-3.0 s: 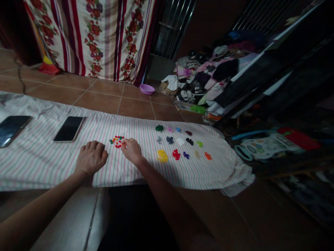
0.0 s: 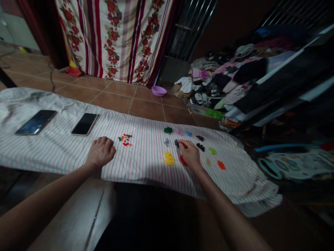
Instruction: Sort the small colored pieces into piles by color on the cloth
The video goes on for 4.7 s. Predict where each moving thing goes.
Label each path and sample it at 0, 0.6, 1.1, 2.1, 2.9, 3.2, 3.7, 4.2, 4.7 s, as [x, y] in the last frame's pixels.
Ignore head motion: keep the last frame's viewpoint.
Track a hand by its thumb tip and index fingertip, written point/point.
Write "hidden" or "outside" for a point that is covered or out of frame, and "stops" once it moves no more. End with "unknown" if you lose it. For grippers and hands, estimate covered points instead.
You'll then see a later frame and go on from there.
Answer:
small orange piece: hidden hidden [130, 144] [153, 143] [211, 161] [223, 167] [224, 167] hidden hidden
right hand: [181, 145]/[176, 143] [132, 147]/[130, 144] [132, 146]/[129, 145] [154, 146]/[151, 144] [213, 163]/[210, 161] [227, 169]/[223, 167] [227, 169]/[224, 167] unknown

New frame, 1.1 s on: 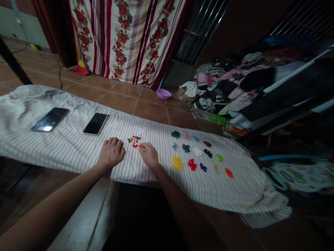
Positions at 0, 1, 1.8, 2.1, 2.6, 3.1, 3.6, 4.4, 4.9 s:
small orange piece: [139, 146] [162, 147] [219, 168] [231, 175] [232, 175] hidden hidden hidden hidden
right hand: [140, 148]/[138, 147] [163, 150]/[160, 148] [221, 171]/[218, 169] [235, 177]/[231, 175] [235, 177]/[231, 175] unknown

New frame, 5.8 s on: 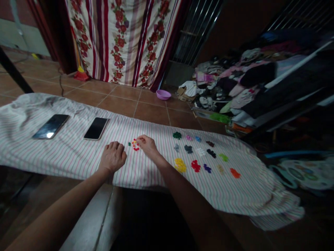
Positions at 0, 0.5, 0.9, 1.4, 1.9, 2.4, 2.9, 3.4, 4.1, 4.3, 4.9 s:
small orange piece: [137, 139] [155, 146] [186, 152] [232, 171] [236, 171] [238, 172] hidden hidden hidden hidden hidden
left hand: [124, 151]/[122, 151] [124, 152]/[121, 151] [124, 152]/[121, 151] [124, 153]/[121, 152] [123, 153]/[121, 151] [123, 153]/[120, 150] [123, 152]/[121, 151] [125, 151]/[125, 143] [127, 153]/[131, 145] stops
right hand: [137, 140]/[137, 141] [156, 149]/[154, 147] [187, 156]/[184, 153] [236, 173]/[234, 171] [240, 173]/[236, 172] [240, 174]/[236, 171] [206, 148]/[201, 146] [146, 146]/[142, 145] [142, 143]/[138, 141] [143, 143]/[138, 142] [138, 142]/[135, 142]

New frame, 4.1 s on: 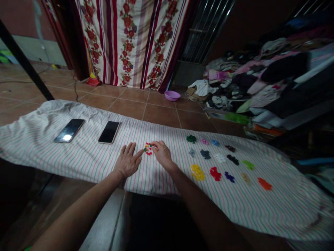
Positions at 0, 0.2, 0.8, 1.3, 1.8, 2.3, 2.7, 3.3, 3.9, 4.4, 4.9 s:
small yellow piece: hidden hidden [148, 145] [146, 146] [162, 147] [195, 155] [192, 163] [192, 163] [193, 162] hidden hidden
right hand: [154, 147]/[150, 145] [155, 147]/[150, 146] [150, 146]/[147, 146] [147, 147]/[146, 148] [164, 150]/[160, 148] [198, 161]/[193, 158] [195, 163]/[190, 165] [194, 161]/[193, 166] [194, 161]/[197, 168] [173, 154]/[169, 154] [151, 150]/[147, 150]

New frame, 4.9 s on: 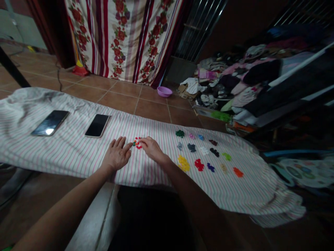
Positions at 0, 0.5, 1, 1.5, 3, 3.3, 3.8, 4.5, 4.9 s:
small red piece: hidden hidden [138, 142] [144, 140] [193, 157] [200, 165] [201, 172] hidden hidden
right hand: [142, 143]/[137, 143] [141, 143]/[137, 143] [140, 144]/[137, 144] [144, 142]/[143, 142] [195, 160]/[193, 159] [201, 165]/[201, 166] [202, 174]/[201, 175] [202, 172]/[201, 175] [175, 156]/[173, 156]

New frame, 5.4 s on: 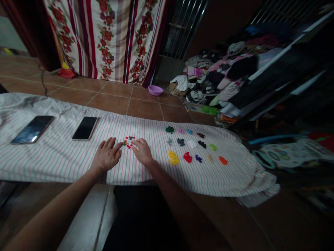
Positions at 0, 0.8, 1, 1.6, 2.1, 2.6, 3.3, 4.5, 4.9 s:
small red piece: hidden [133, 145] [133, 144] [137, 148] [176, 152] [186, 154] [186, 153] hidden hidden
right hand: [132, 147]/[128, 143] [134, 146]/[131, 145] [134, 146]/[131, 145] [139, 150]/[136, 148] [178, 154]/[174, 152] [188, 157]/[185, 155] [189, 156]/[184, 153] [126, 146]/[126, 144] [127, 146]/[125, 144]

